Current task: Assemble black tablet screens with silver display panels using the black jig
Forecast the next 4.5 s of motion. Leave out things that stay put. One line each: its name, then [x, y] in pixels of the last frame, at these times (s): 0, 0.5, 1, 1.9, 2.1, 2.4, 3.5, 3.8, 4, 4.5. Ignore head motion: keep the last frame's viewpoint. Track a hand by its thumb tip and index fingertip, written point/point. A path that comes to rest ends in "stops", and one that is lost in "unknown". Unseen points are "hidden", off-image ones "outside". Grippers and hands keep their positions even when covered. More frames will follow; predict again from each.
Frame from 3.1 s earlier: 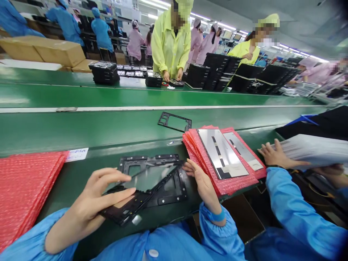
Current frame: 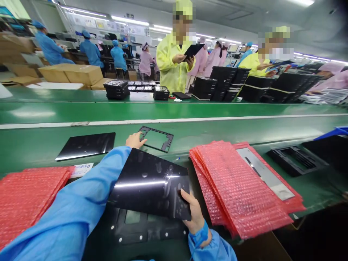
black tablet screen with silver back: [151, 185] [155, 186] [167, 178] [185, 166] [181, 169] [154, 199] [152, 205] stops
thin black plastic frame: [155, 138] [149, 141] [127, 161] [150, 204] [149, 204] [128, 233] hidden hidden hidden hidden
left hand: [148, 139]/[142, 134] [137, 132]/[133, 134] [106, 162]/[113, 155] [124, 197]/[126, 187] [121, 193]/[124, 183] [115, 185]/[133, 184] [128, 203]/[126, 194] [128, 204]/[125, 190] [127, 205]/[126, 192] [128, 202]/[126, 193]

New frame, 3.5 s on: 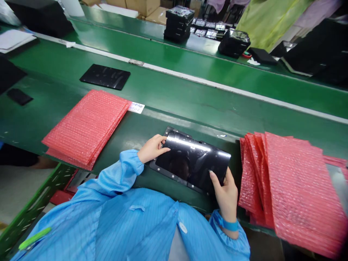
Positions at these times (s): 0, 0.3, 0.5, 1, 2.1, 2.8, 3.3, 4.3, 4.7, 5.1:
black tablet screen with silver back: [192, 161] [193, 161] [192, 160] [191, 159] [191, 160] [197, 162] [191, 148] [187, 160] [188, 158] [203, 157]
left hand: [169, 149]/[168, 142] [168, 149]/[168, 138] [168, 150]/[168, 140] [169, 148]/[168, 141] [171, 158]/[169, 139] [169, 144]/[173, 136] [156, 132]/[160, 125] [154, 130]/[159, 133] [156, 128]/[165, 130] [179, 161]/[185, 154]
right hand: [211, 172]/[226, 161] [211, 172]/[225, 163] [211, 172]/[223, 163] [208, 171]/[219, 162] [184, 154]/[191, 143] [225, 162]/[228, 152] [220, 183]/[218, 167] [227, 201]/[220, 183] [230, 185]/[221, 171] [236, 176]/[234, 162]

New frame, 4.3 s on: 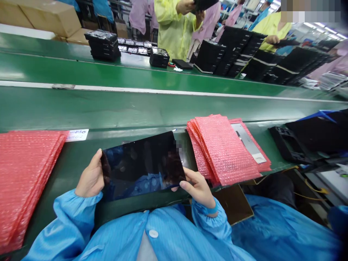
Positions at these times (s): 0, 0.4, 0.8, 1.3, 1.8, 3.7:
black tablet screen with silver back: [142, 166] [144, 163] [150, 157] [141, 110] [131, 111] [81, 108]
red bubble wrap sleeve: [224, 148] [224, 148] [224, 148] [224, 148] [225, 148] outside
left hand: [103, 153]/[107, 154] [104, 150]/[117, 147] [129, 171]/[133, 162] [133, 112]/[130, 111] [137, 103]/[136, 102] outside
right hand: [179, 182]/[172, 172] [181, 169]/[175, 161] [185, 159]/[182, 149] [220, 175]/[213, 167] [240, 154]/[234, 152] [173, 150]/[177, 136]

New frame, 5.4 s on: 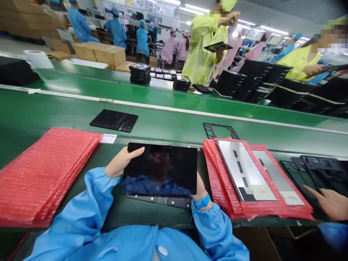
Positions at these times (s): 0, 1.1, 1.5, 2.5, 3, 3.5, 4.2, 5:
black tablet screen with silver back: [161, 170] [165, 161] [163, 161] [163, 160] [162, 160] [163, 160] stops
left hand: [145, 148]/[148, 147] [156, 157]/[156, 151] [156, 157]/[154, 150] [153, 154]/[149, 148] [153, 155]/[151, 148] [155, 156]/[154, 149] stops
right hand: [191, 168]/[181, 169] [188, 166]/[185, 158] [188, 166]/[184, 158] [188, 166]/[184, 157] [188, 166]/[184, 158] stops

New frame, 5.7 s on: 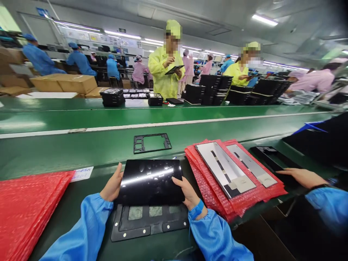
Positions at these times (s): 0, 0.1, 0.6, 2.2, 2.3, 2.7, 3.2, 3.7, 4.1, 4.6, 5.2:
black tablet screen with silver back: [151, 181] [150, 181] [154, 180] [175, 170] [166, 184] [155, 198] [156, 198] [156, 198] [157, 200] [155, 200] [153, 199]
thin black plastic frame: [152, 143] [152, 143] [147, 144] [151, 203] [141, 218] hidden hidden hidden hidden hidden hidden
left hand: [126, 165]/[139, 169] [127, 157]/[135, 160] [139, 144]/[131, 141] [129, 188]/[132, 181] [121, 182]/[137, 182] [130, 193]/[130, 179] [131, 196]/[130, 185] [132, 196]/[130, 185] [131, 198]/[129, 188] [130, 196]/[128, 188] [134, 218]/[128, 187]
right hand: [173, 178]/[169, 175] [173, 178]/[169, 176] [176, 178]/[174, 174] [197, 186]/[193, 179] [193, 187]/[189, 180] [176, 196]/[181, 179] [175, 197]/[180, 179] [175, 197]/[182, 180] [176, 196]/[181, 181] [175, 197]/[176, 184] [174, 208]/[176, 184]

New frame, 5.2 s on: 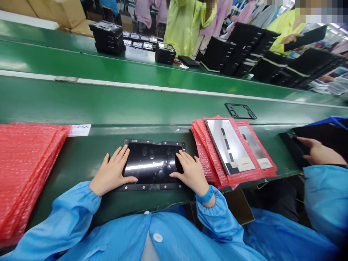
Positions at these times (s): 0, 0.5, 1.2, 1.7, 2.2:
left hand: [135, 175]/[129, 150] [137, 167]/[126, 149] [115, 157]/[124, 150] [112, 155]/[119, 149] [114, 153]/[119, 146]
right hand: [172, 173]/[177, 154] [149, 154]/[152, 147] [189, 157]/[189, 149] [183, 181]/[180, 168] [184, 182]/[178, 168]

